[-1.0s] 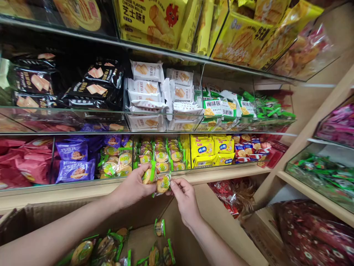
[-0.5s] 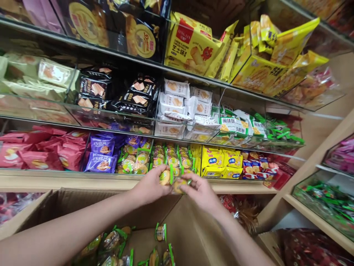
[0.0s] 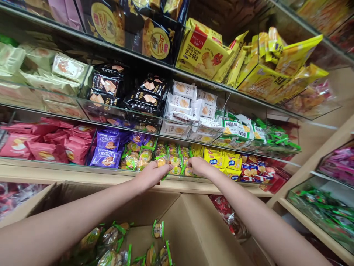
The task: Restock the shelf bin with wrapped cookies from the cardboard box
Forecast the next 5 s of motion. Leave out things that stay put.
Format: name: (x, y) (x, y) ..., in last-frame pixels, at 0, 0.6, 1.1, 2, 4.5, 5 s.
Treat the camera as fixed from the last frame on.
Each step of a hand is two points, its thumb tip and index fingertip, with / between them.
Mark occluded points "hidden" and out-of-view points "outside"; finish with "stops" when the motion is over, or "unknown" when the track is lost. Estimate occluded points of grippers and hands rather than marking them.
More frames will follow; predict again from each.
green-edged wrapped cookie: (162, 165) (171, 171) (185, 180) (180, 188) hidden hidden
left hand: (172, 165)/(166, 174) (179, 180)/(174, 173) (186, 177)/(184, 179) (186, 193)/(176, 177) (156, 227)/(163, 211) (158, 227)/(164, 210)
right hand: (190, 170)/(190, 170) (182, 168)/(177, 163) (193, 181)/(194, 185) (183, 189)/(185, 181) outside/(125, 247) unknown

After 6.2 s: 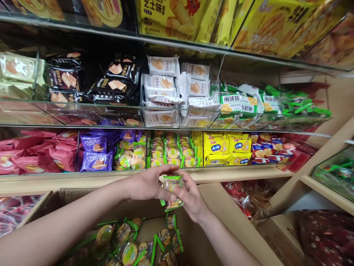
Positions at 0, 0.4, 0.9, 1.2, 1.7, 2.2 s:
pair of green-edged wrapped cookies: (171, 191) (175, 174) (180, 168) (182, 172) (177, 170) (173, 172)
left hand: (177, 200)/(181, 169) (176, 174)/(177, 158) (175, 167)/(172, 148) (172, 175)/(176, 170) (175, 173)/(177, 151) (179, 180)/(176, 156)
right hand: (178, 185)/(174, 173) (182, 179)/(185, 170) (191, 173)/(190, 166) (196, 172)/(191, 169) (188, 174)/(189, 169) (182, 178)/(183, 174)

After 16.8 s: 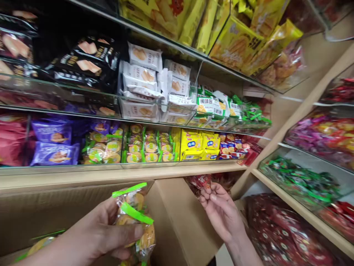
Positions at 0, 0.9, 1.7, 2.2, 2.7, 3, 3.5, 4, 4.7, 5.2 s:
green-edged wrapped cookie: (132, 199) (125, 182) (131, 188) (155, 144) hidden hidden hidden hidden hidden hidden
green-edged wrapped cookie: (142, 235) (135, 213) (123, 204) (140, 222) (140, 214) (137, 212) (129, 201) (119, 189) (148, 182) (160, 171)
left hand: (146, 228)/(147, 197) (136, 207)/(131, 170) (135, 209)/(139, 172) (142, 223)/(140, 182) (139, 220)/(140, 180) (139, 216)/(140, 187) unknown
right hand: (211, 194)/(213, 186) (132, 185)/(129, 176) (137, 181)/(135, 174) (153, 143)/(157, 138) (133, 134)/(136, 129) (136, 135)/(139, 130) (113, 173)/(107, 175) (138, 182)/(136, 176) (153, 175)/(152, 171) (159, 169)/(163, 159)

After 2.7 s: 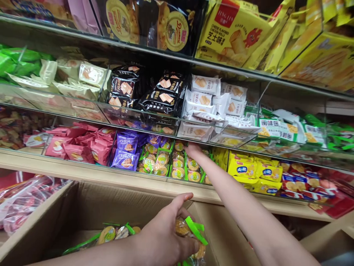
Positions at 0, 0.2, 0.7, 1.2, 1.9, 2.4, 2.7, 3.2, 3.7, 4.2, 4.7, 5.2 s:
green-edged wrapped cookie: (192, 236) (190, 232) (185, 218) (180, 204) (200, 201) (212, 192) (199, 206) (200, 159) (192, 160) (193, 162) hidden hidden
green-edged wrapped cookie: hidden hidden hidden hidden (177, 206) (180, 206) (180, 207) (180, 208) (178, 207) (179, 196) (189, 194) (185, 199)
left hand: (199, 247)/(192, 197) (199, 241)/(193, 205) unknown
right hand: (179, 146)/(181, 141) (181, 147)/(183, 142) (185, 190)/(178, 189) (204, 205)/(200, 196) (208, 196)/(204, 190) (215, 191)/(215, 179) (201, 201)/(201, 193) (201, 159)/(203, 153) (184, 150)/(182, 146) (188, 150)/(186, 147) (196, 195)/(195, 187) (202, 199)/(199, 183)

